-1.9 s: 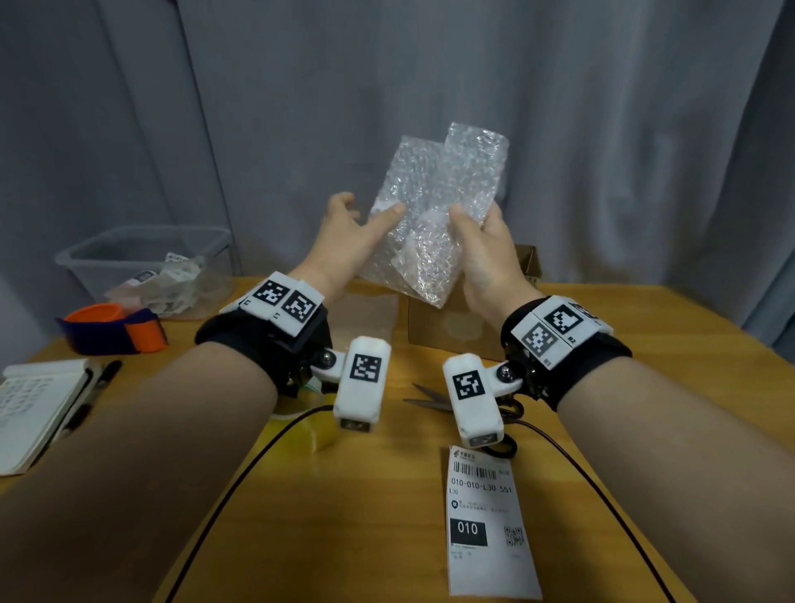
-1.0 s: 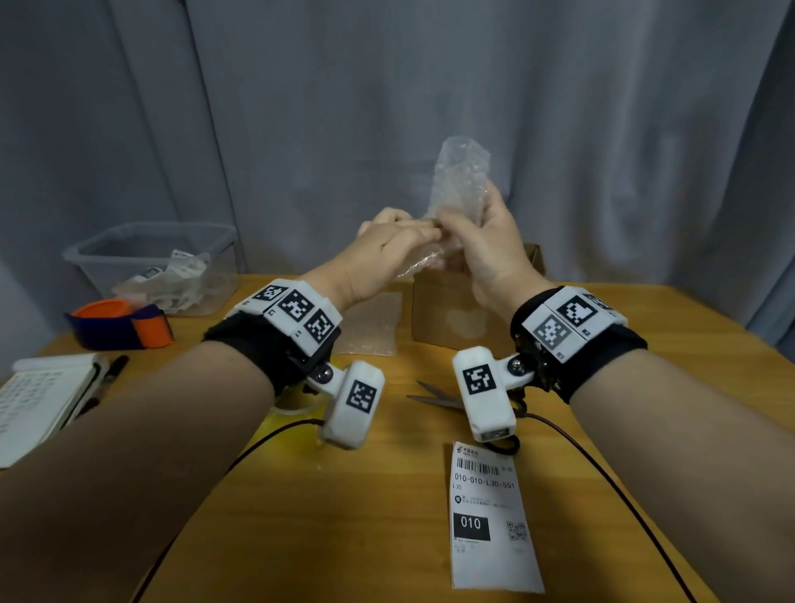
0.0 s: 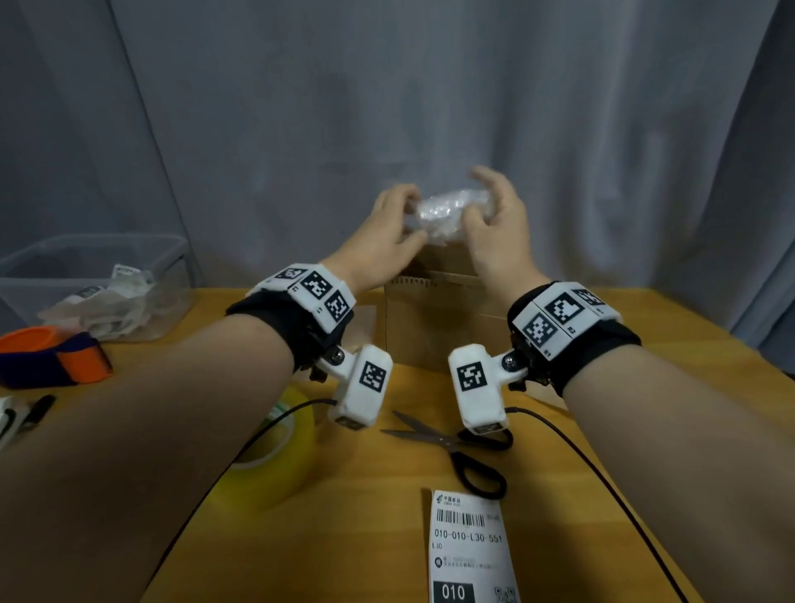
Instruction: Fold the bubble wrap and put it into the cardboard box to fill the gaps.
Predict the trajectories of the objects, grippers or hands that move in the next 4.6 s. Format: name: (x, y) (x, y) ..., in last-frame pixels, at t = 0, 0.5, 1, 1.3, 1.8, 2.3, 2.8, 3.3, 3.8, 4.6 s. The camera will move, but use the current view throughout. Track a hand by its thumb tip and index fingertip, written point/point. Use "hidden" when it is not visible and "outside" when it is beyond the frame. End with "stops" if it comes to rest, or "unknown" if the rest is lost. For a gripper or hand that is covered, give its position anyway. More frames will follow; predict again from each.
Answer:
clear bubble wrap sheet: (447, 214) (416, 291) (386, 309) (385, 320) hidden hidden hidden hidden hidden hidden
clear bubble wrap sheet: (361, 327) (361, 327) (361, 327) (361, 327) (361, 327) (361, 327) (313, 285) (385, 212) (377, 243) (408, 231)
brown cardboard box: (447, 313) (448, 326) (430, 337) (437, 333) (437, 327) (436, 334) (429, 335) (424, 359) stops
left hand: (423, 228)/(422, 198) (422, 327)/(405, 302) (400, 329)/(379, 295) (391, 331)/(373, 307) (381, 326)/(371, 303) (375, 398)/(356, 362) (294, 256)/(300, 267) (352, 172)/(359, 190) (373, 186)/(293, 157) (430, 262)/(403, 257)
right hand: (468, 207)/(464, 174) (440, 274)/(414, 262) (397, 287)/(386, 280) (387, 315)/(392, 330) (362, 304)/(377, 335) (428, 287)/(431, 313) (412, 280)/(405, 282) (379, 172)/(383, 171) (400, 227)/(392, 212) (447, 194)/(391, 206)

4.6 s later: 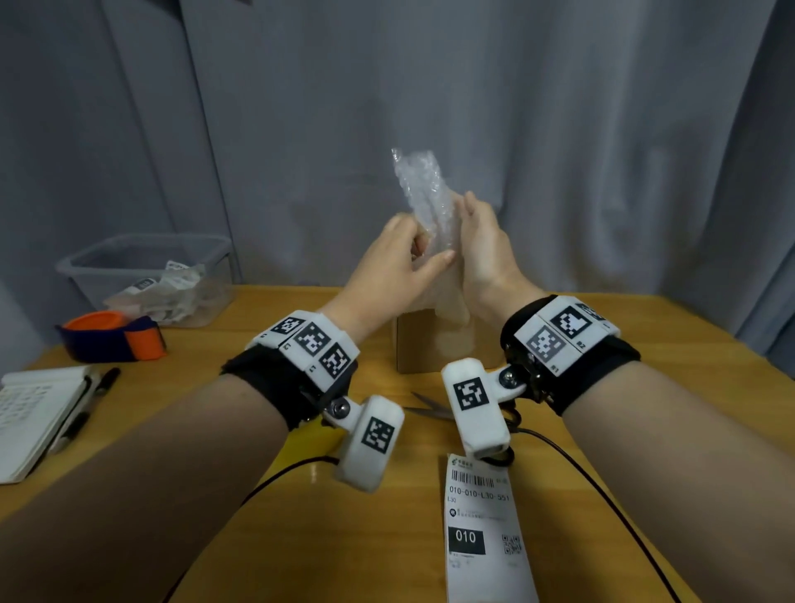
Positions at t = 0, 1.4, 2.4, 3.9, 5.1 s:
clear bubble wrap sheet: (434, 224) (458, 226) (437, 294) (467, 302) (411, 304)
left hand: (451, 251)/(428, 247) (429, 235)/(438, 219) (400, 299)/(406, 284) (464, 310)/(455, 305) (368, 280)/(359, 253)
right hand: (466, 195)/(419, 204) (482, 233)/(466, 209) (469, 289)/(457, 287) (480, 298)/(478, 272) (426, 324)/(445, 305)

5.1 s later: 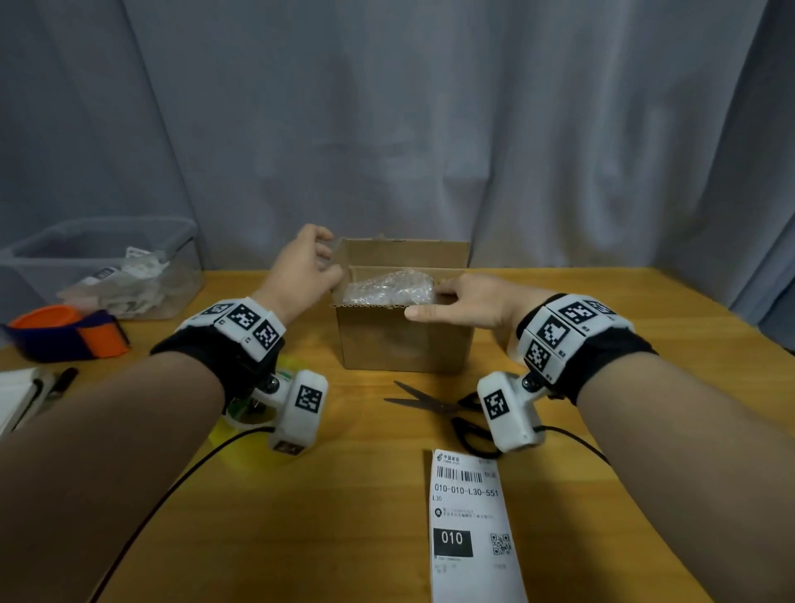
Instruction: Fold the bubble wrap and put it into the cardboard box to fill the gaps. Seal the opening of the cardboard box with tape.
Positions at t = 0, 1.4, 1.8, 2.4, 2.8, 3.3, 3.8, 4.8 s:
brown cardboard box: (405, 318) (403, 323) (402, 326) (398, 328) (394, 332) (400, 336) (400, 336) (404, 318)
yellow packing tape roll: (255, 420) (255, 420) (255, 420) (255, 420) (247, 441) (220, 397) (335, 273) (441, 244)
left hand: (342, 264)/(331, 234) (386, 289)/(376, 270) (390, 321)/(388, 266) (364, 328)/(346, 273) (322, 424)/(313, 352) (312, 331)/(280, 267) (325, 180)/(320, 195) (377, 287)/(366, 235)
right hand: (404, 312)/(428, 288) (418, 279)/(411, 249) (388, 304)/(401, 268) (386, 317)/(401, 269) (377, 313)/(387, 246) (310, 341)/(316, 304) (356, 256)/(363, 230) (411, 195)/(421, 207)

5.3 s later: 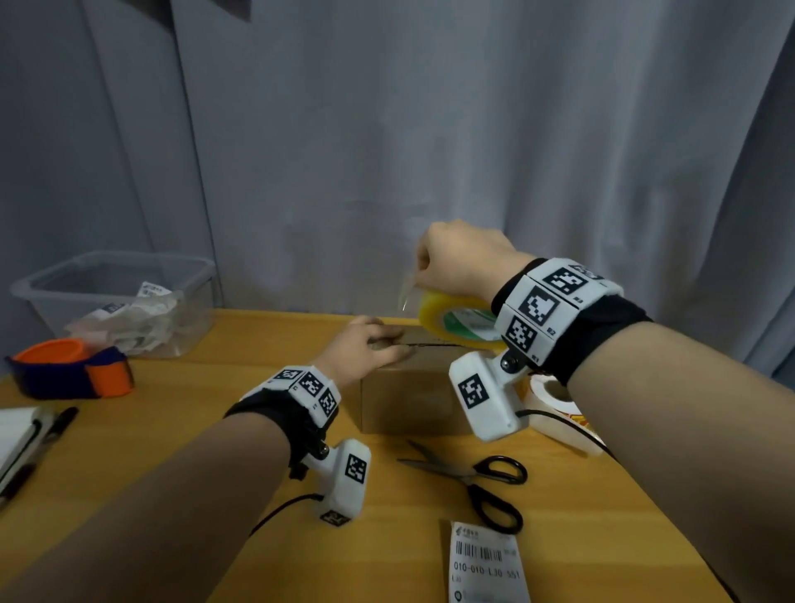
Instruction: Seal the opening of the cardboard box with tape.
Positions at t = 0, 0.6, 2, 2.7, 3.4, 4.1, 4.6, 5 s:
brown cardboard box: (420, 382) (436, 394) (431, 397) (433, 397) (440, 395) (424, 390) (419, 389) (415, 390)
yellow packing tape roll: (461, 316) (445, 333) (418, 332) (408, 331) (418, 324) (491, 318) (499, 326) (494, 331)
left hand: (411, 348)/(404, 330) (422, 388)/(416, 335) (367, 348)/(375, 352) (383, 365)/(372, 382) (386, 326)/(385, 340) (394, 387)/(379, 332) (393, 382)/(371, 317) (425, 398)/(388, 321)
right hand: (418, 271)/(423, 271) (401, 304)/(412, 287) (372, 287)/(398, 274) (375, 273)/(388, 269) (398, 263)/(419, 274) (438, 287)/(459, 261) (443, 292)/(464, 276) (431, 300)/(454, 280)

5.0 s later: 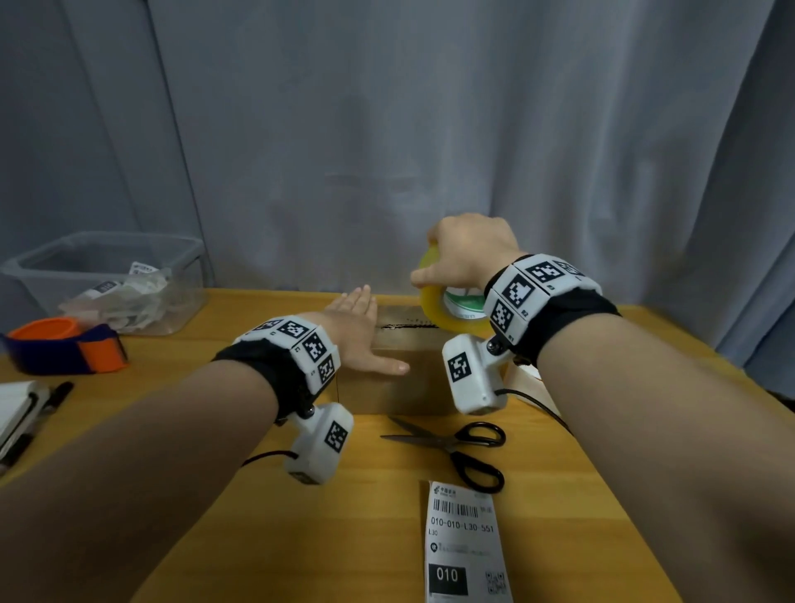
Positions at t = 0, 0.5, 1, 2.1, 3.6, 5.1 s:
brown cardboard box: (400, 363) (394, 362) (381, 360) (384, 362) (352, 335) (361, 322)
yellow packing tape roll: (460, 295) (455, 289) (466, 286) (475, 360) (440, 351) (423, 373)
left hand: (406, 368)/(372, 296) (421, 364)/(391, 303) (391, 362)/(364, 299) (432, 373)/(403, 308) (401, 305)/(385, 287) (396, 318)/(398, 286)
right hand: (410, 272)/(434, 253) (412, 248)/(437, 245) (418, 251)/(452, 245) (414, 317)/(461, 317) (417, 334)/(418, 292) (400, 347)/(412, 315)

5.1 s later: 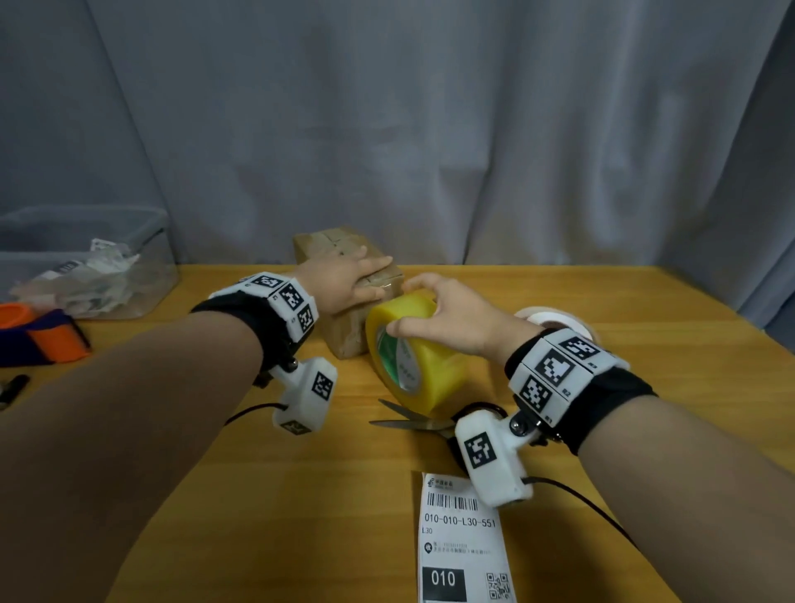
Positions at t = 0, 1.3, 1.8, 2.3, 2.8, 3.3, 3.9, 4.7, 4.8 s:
brown cardboard box: (345, 296) (437, 293) (448, 296) (448, 296) (449, 295) (451, 294) (452, 291) (456, 318) (456, 318)
yellow packing tape roll: (415, 352) (392, 351) (352, 343) (326, 360) (334, 350) (338, 340) (341, 343) (321, 338) (322, 340)
left hand: (383, 291)/(386, 254) (425, 325)/(404, 285) (389, 309)/(387, 277) (371, 330)/(374, 298) (377, 323)/(370, 295) (374, 308)/(370, 290) (376, 310)/(371, 280) (398, 350)/(402, 320) (401, 361)/(406, 335)
right hand: (386, 325)/(401, 286) (418, 278)/(412, 268) (403, 280)/(412, 266) (400, 283)/(409, 249) (402, 276)/(416, 247) (399, 276)/(417, 245) (399, 280)/(417, 245) (461, 448)/(454, 408) (471, 461)/(456, 408)

